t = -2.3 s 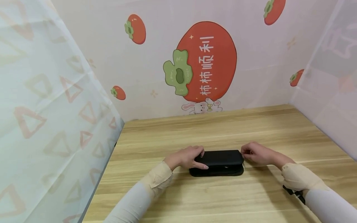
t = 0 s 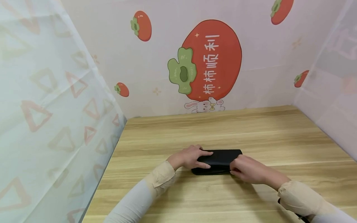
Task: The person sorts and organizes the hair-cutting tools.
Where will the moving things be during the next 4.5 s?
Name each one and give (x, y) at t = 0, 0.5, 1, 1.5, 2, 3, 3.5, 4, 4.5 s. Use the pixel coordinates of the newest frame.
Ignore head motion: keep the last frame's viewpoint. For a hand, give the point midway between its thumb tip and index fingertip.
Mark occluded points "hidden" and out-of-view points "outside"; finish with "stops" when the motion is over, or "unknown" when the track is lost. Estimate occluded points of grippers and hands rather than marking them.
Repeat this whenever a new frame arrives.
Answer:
right hand: (231, 176) (222, 175) (222, 173) (223, 174) (224, 162) (215, 163) stops

